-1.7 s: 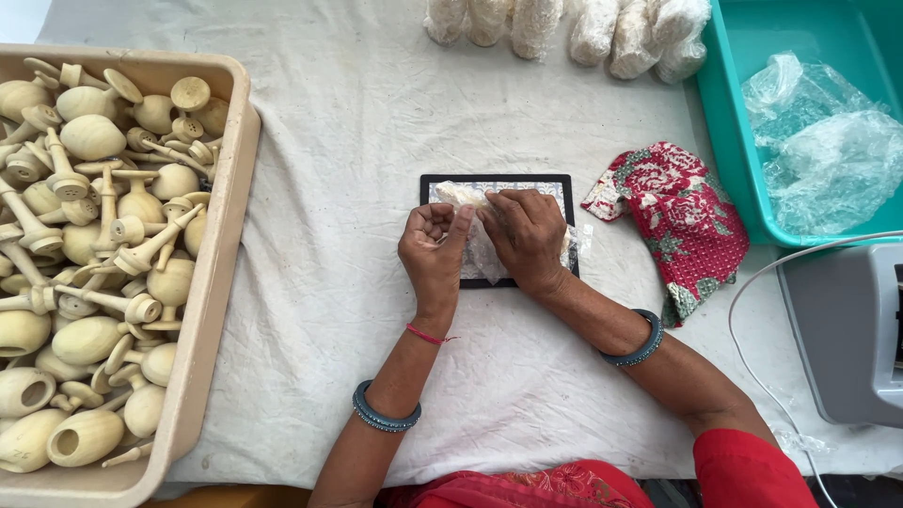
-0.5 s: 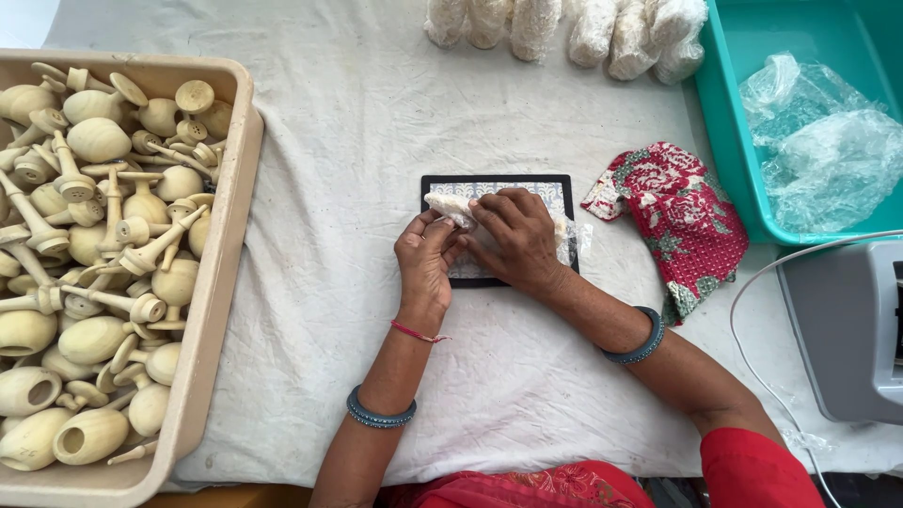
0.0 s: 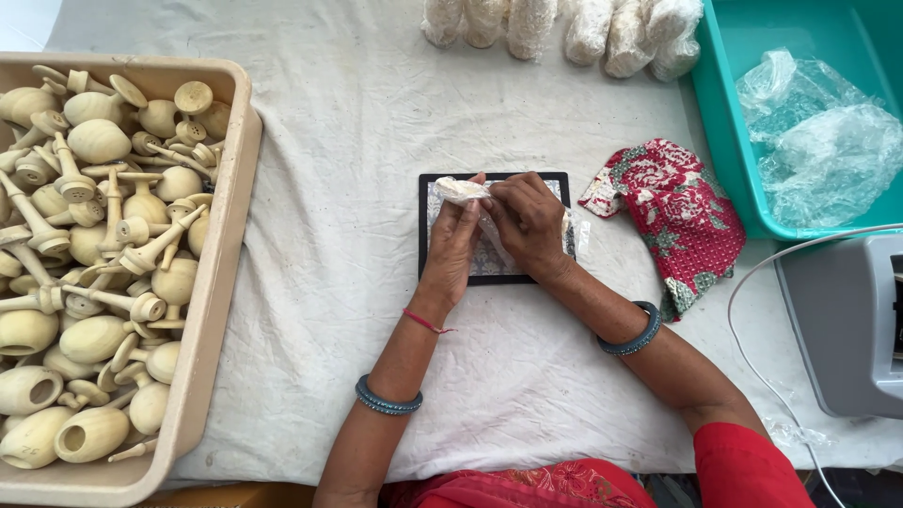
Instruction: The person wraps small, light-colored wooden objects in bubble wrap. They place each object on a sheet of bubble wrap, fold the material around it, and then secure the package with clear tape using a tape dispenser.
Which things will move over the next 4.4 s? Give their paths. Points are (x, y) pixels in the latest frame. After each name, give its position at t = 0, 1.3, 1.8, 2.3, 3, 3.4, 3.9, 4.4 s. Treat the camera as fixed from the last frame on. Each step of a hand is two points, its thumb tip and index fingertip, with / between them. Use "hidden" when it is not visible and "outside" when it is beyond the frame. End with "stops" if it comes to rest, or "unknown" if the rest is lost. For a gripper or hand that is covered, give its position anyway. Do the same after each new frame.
left hand: (475, 202)/(477, 176) (460, 191)/(465, 181) (465, 194)/(473, 185) (457, 190)/(469, 174) (481, 194)/(471, 180) (475, 189)/(454, 173) (480, 188)/(462, 170) (524, 220)/(475, 172)
right hand: (481, 200)/(490, 192) (522, 208)/(528, 205) (505, 204)/(515, 201) (504, 194)/(505, 196) (515, 194)/(518, 187) (513, 283)/(535, 249) (526, 230)/(534, 223) (526, 220)/(528, 207)

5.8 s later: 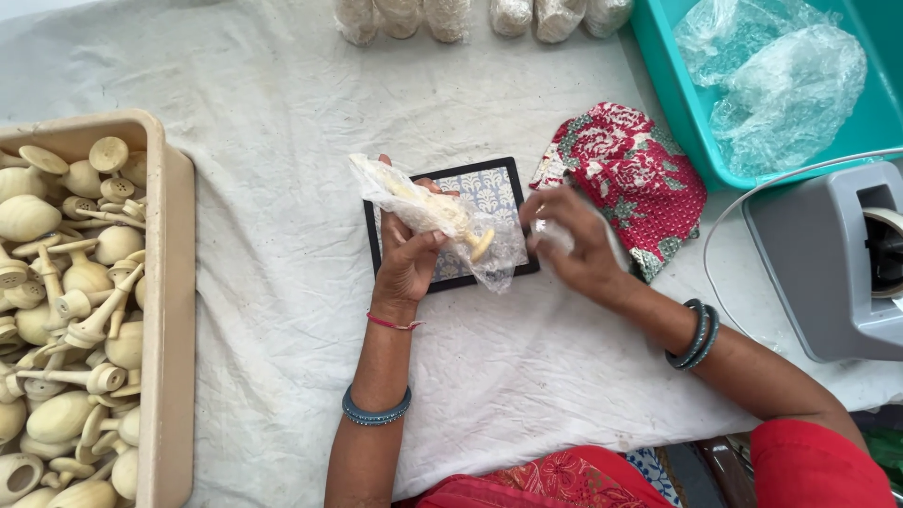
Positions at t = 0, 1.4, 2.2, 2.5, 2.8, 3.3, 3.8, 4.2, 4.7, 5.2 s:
left hand: (440, 240)/(389, 159) (449, 244)/(399, 163) (459, 237)/(394, 167) (458, 234)/(393, 171) (455, 229)/(397, 174) (458, 238)/(387, 168) (467, 237)/(385, 170) (447, 226)/(370, 172) (460, 235)/(390, 169) (458, 224)/(386, 166)
right hand: (525, 249)/(519, 236) (505, 237)/(487, 221) (481, 276)/(486, 237) (477, 275)/(471, 253) (471, 261)/(476, 243) (484, 236)/(483, 204) (487, 238)/(500, 218) (489, 258)/(484, 215) (487, 240)/(491, 235) (498, 238)/(485, 219)

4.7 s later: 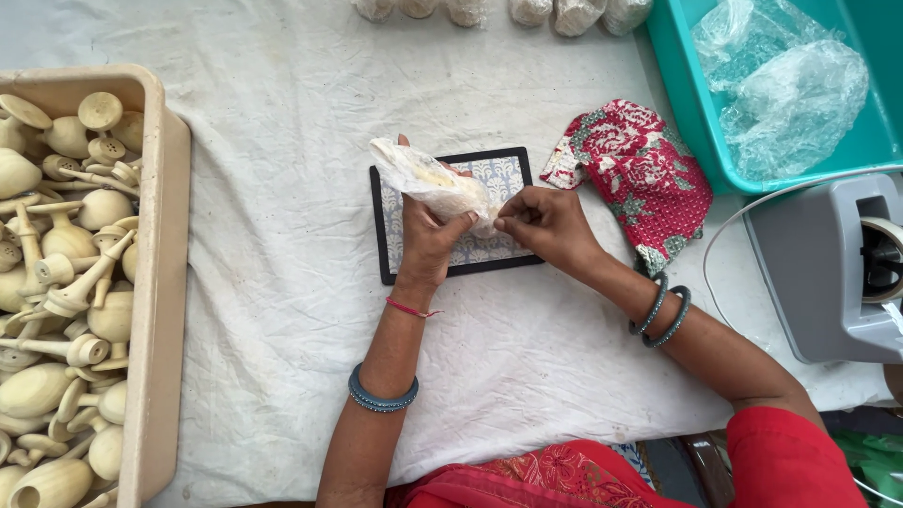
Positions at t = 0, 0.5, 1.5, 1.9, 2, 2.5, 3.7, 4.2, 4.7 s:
wooden piece in bubble wrap: (437, 185) (435, 180) (433, 170) (423, 165) (425, 156) (396, 145) (418, 160) (428, 154) (449, 154)
left hand: (474, 218)/(406, 145) (472, 207)/(403, 141) (474, 203)/(432, 155) (471, 196)/(405, 152) (469, 192)/(393, 148) (436, 173)/(374, 140) (432, 177)/(411, 147) (447, 189)/(411, 141) (462, 198)/(439, 137)
right hand: (499, 225)/(503, 220) (511, 223)/(499, 203) (486, 213)/(489, 204) (476, 206)/(482, 202) (473, 203)/(480, 204) (453, 203)/(443, 203) (446, 227)/(448, 210) (452, 232)/(454, 227) (475, 191)/(485, 176)

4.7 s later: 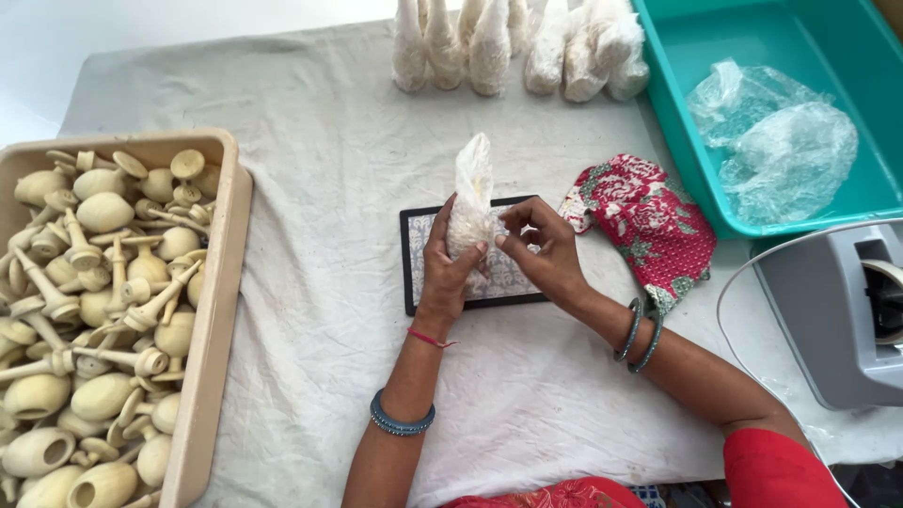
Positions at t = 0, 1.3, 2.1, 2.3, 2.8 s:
left hand: (483, 245)/(463, 194) (465, 209)/(460, 189) (472, 219)/(464, 194) (465, 220)/(472, 194) (485, 216)/(484, 198)
right hand: (494, 239)/(503, 226) (477, 200)/(480, 195) (484, 179)/(488, 182) (484, 188)/(484, 181) (484, 197)/(486, 199)

